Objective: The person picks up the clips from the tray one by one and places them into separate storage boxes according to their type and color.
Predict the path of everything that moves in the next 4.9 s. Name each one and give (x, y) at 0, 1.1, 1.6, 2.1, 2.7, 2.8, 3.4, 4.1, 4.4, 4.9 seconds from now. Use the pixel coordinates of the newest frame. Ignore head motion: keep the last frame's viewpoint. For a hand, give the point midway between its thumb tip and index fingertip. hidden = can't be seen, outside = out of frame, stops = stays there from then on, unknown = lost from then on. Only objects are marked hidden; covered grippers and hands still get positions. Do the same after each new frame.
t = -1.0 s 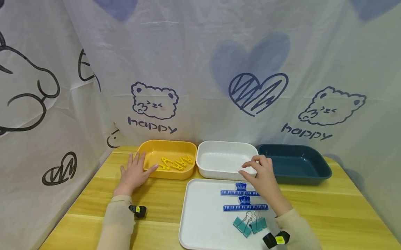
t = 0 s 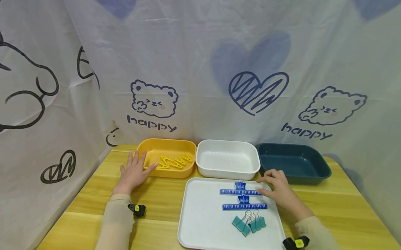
blue piano-key clip: (241, 191) (241, 191) (241, 191) (240, 189) (240, 185) (240, 183) (241, 176) (237, 167) (232, 166) (227, 166)
right hand: (253, 183) (254, 191) (255, 192) (254, 188) (255, 184) (255, 184) (257, 178) (251, 169) (245, 167) (239, 164)

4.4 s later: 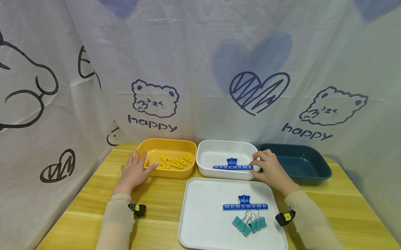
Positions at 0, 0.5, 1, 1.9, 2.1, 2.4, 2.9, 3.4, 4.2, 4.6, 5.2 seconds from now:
blue piano-key clip: (232, 167) (228, 166) (226, 163) (222, 158) stops
right hand: (246, 167) (240, 165) (238, 163) (234, 158) (234, 158) (234, 158) (234, 158) (236, 158) (246, 163) (253, 166) (260, 178)

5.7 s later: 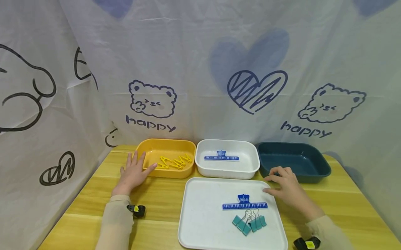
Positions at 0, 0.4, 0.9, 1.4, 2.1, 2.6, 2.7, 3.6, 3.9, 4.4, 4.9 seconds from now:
blue piano-key clip: (244, 205) (244, 205) (244, 205) (244, 204) (243, 199) (243, 195) (243, 194) (244, 182) (242, 177) (239, 170) (235, 165)
right hand: (259, 183) (256, 193) (255, 200) (256, 202) (255, 196) (255, 192) (256, 191) (257, 182) (254, 178) (252, 172) (248, 167)

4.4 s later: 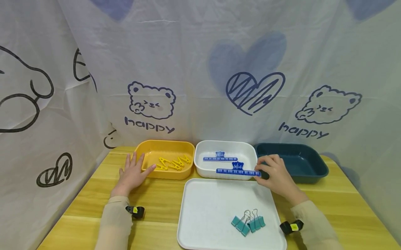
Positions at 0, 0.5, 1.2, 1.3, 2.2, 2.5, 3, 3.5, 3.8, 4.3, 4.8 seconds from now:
blue piano-key clip: (238, 171) (234, 165) (233, 163) (232, 163) (228, 164) stops
right hand: (251, 173) (247, 168) (244, 166) (243, 165) (238, 163) (238, 164) (238, 166) (237, 167) (237, 167) (237, 166) (237, 163)

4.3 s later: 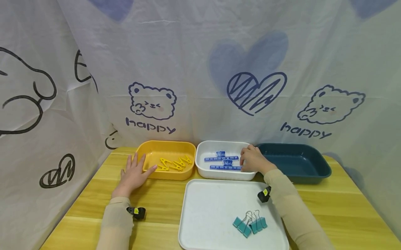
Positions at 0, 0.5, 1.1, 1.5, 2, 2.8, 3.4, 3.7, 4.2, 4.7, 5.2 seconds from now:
teal binder clip: (258, 224) (258, 224) (258, 224) (258, 224) (258, 224) (258, 224) (258, 224) (258, 224) (258, 222) (257, 220) (258, 213)
right hand: (238, 166) (238, 163) (244, 167) (249, 174) (253, 183) (257, 204) (258, 216) (258, 218) (258, 217) (258, 216) (259, 209)

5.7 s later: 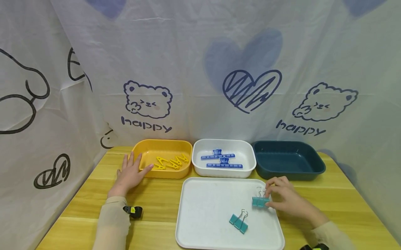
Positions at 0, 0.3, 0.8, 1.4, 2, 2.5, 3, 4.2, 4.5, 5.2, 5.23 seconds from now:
teal binder clip: (261, 201) (268, 192) (278, 182) (283, 168) (275, 158) (272, 151) (267, 152) (266, 159) stops
right hand: (261, 198) (267, 191) (278, 182) (282, 171) (275, 160) (272, 154) (267, 153) (266, 160) (266, 161) (268, 158) (268, 158)

